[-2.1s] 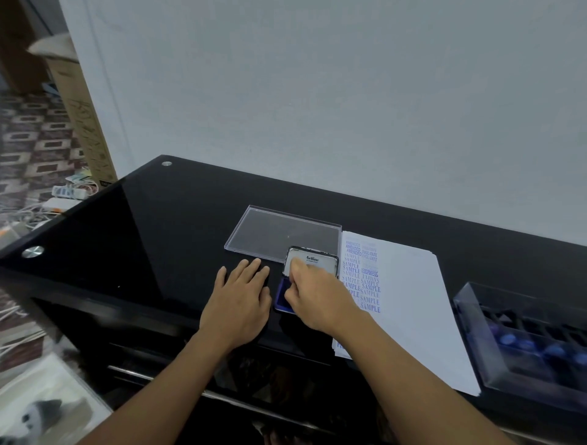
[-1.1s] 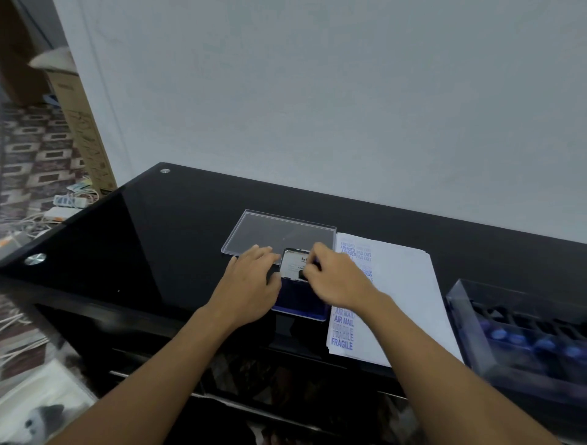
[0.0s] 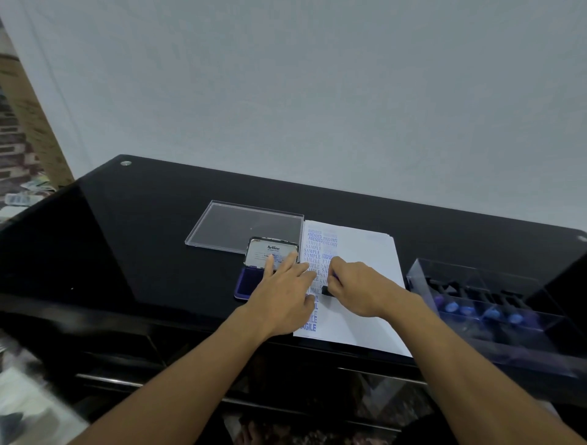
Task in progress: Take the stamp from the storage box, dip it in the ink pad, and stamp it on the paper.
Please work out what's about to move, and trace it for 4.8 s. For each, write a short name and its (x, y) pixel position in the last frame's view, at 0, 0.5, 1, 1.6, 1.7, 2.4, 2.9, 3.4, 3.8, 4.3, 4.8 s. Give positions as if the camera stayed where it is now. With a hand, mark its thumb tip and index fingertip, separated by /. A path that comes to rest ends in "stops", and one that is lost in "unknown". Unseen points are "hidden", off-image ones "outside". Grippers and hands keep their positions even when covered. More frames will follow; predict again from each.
black rubber stamp with blue handle: (328, 289) (324, 291) (323, 291) (324, 291) (323, 291) (323, 291) (338, 261) (343, 245) (321, 249) (279, 241) (258, 257)
left hand: (311, 289)/(314, 269) (312, 292)/(314, 273) (316, 294)/(316, 280) (315, 295)/(314, 283) (315, 294)/(314, 282) (313, 297)/(314, 279) (306, 273)/(306, 253) (300, 263)/(302, 238) (278, 262)/(280, 236) (236, 254)/(237, 229) (225, 276)/(223, 254)
right hand: (327, 276)/(335, 281) (322, 281)/(331, 283) (318, 281)/(329, 280) (318, 280)/(329, 279) (318, 281)/(330, 280) (317, 281)/(328, 279) (340, 247)/(348, 255) (347, 232)/(350, 237) (324, 237)/(329, 240) (284, 233)/(284, 232) (257, 259)/(258, 257)

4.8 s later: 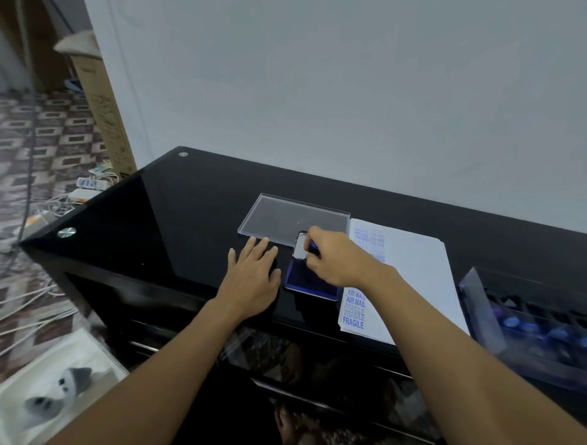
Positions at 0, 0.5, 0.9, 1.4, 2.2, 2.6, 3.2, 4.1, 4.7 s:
black rubber stamp with blue handle: (310, 250) (300, 263) (297, 263) (294, 261) (295, 262) (300, 262) (298, 262) (297, 262) (303, 260)
right hand: (309, 252)/(310, 250) (301, 264)/(300, 263) (299, 262)/(303, 263) (293, 260)/(300, 260) (296, 260)/(302, 261) (301, 263)/(305, 265) stops

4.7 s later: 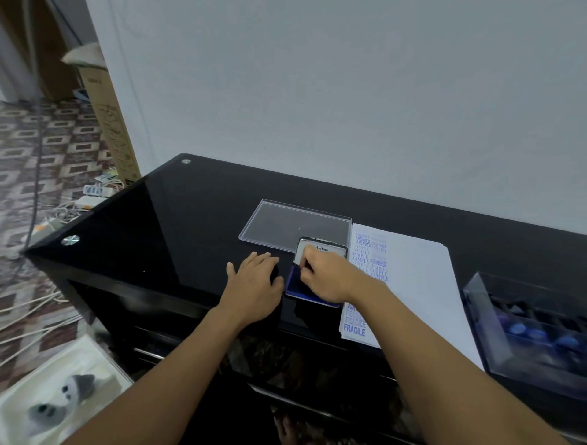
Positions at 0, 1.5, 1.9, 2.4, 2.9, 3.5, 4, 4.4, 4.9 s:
black rubber stamp with blue handle: (304, 266) (390, 299) (383, 301) (378, 303) (375, 303) stops
left hand: (278, 275)/(276, 255) (362, 299)/(366, 277) (362, 301)/(365, 279) (363, 302)/(364, 283) (364, 303)/(363, 288) stops
right hand: (303, 267)/(305, 268) (390, 282)/(397, 293) (378, 286)/(386, 295) (375, 288)/(384, 297) (372, 293)/(386, 300) stops

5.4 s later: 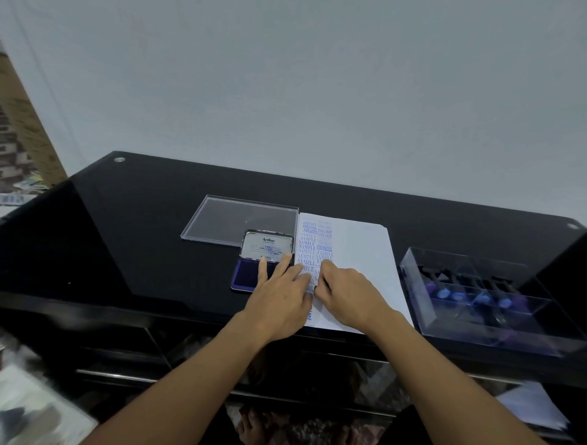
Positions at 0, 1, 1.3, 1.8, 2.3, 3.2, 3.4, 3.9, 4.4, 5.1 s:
black rubber stamp with blue handle: (318, 289) (318, 287) (318, 288) (326, 272) (320, 256) (249, 256) (247, 257) (238, 261) stops
left hand: (309, 286)/(309, 275) (310, 289)/(308, 275) (309, 290)/(309, 274) (292, 271)/(293, 259) (277, 260)/(277, 240) (215, 266)/(217, 246) (218, 268)/(219, 248) stops
right hand: (314, 279)/(328, 283) (314, 275)/(328, 280) (314, 275)/(326, 280) (327, 257)/(334, 267) (321, 241)/(326, 251) (245, 257)/(245, 257) (243, 258)/(244, 257) (238, 262)/(245, 258) stops

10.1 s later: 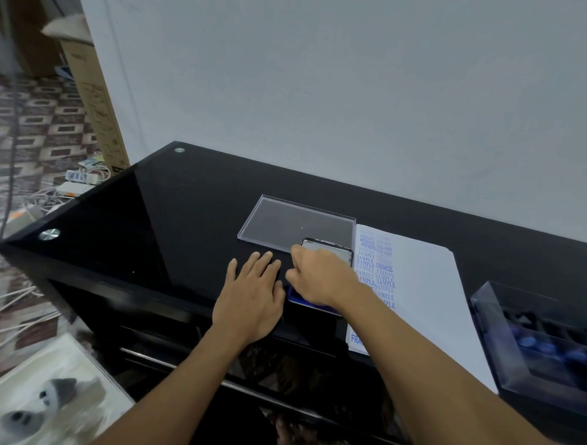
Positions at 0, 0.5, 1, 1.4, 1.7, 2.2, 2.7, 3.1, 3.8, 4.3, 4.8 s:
black rubber stamp with blue handle: hidden hidden (354, 267) (402, 280) (405, 304) (391, 321) (385, 321) (381, 324) (379, 325) hidden hidden
left hand: (279, 279)/(277, 257) (275, 274)/(275, 254) (304, 263)/(307, 243) (343, 271)/(347, 253) (365, 305)/(367, 289) (363, 317)/(372, 296) stops
right hand: (292, 266)/(300, 266) (294, 267)/(302, 267) (364, 261)/(378, 277) (404, 269)/(409, 277) (404, 288)/(411, 296) (392, 300)/(399, 308) (387, 299)/(394, 309) (385, 307)/(396, 312) stops

